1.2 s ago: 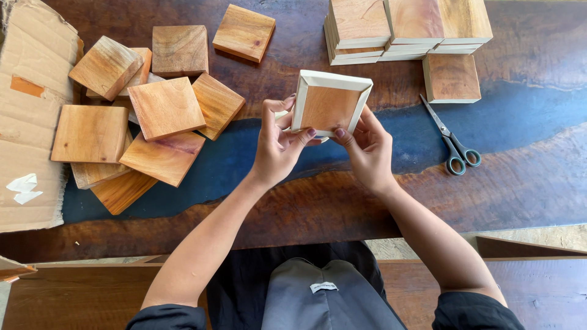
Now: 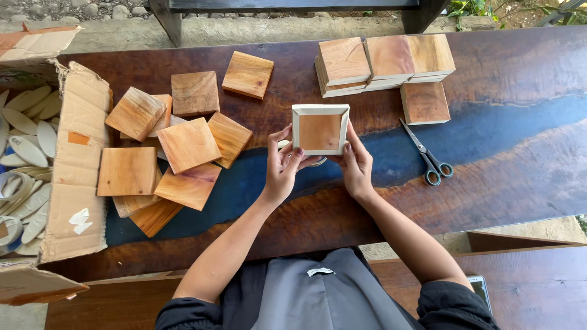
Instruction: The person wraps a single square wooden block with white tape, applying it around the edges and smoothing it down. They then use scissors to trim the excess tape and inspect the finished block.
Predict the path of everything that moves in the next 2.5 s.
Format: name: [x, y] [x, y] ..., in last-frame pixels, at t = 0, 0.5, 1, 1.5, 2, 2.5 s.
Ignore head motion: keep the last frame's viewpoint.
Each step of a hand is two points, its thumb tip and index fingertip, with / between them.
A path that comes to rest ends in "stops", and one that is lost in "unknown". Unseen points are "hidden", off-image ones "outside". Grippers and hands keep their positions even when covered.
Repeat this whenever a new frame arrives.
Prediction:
square wooden block edged with white tape: [320, 130] [308, 127] [309, 128] [320, 139] [327, 145] [324, 142]
left hand: [299, 149]/[290, 128] [299, 153]/[282, 134] [294, 145]/[282, 131] [302, 156]/[292, 141] [311, 160]/[303, 141] [310, 157]/[302, 140]
right hand: [349, 145]/[352, 121] [316, 148]/[343, 116] [331, 149]/[340, 123] [343, 149]/[342, 135] [360, 136]/[355, 128] [357, 131]/[350, 127]

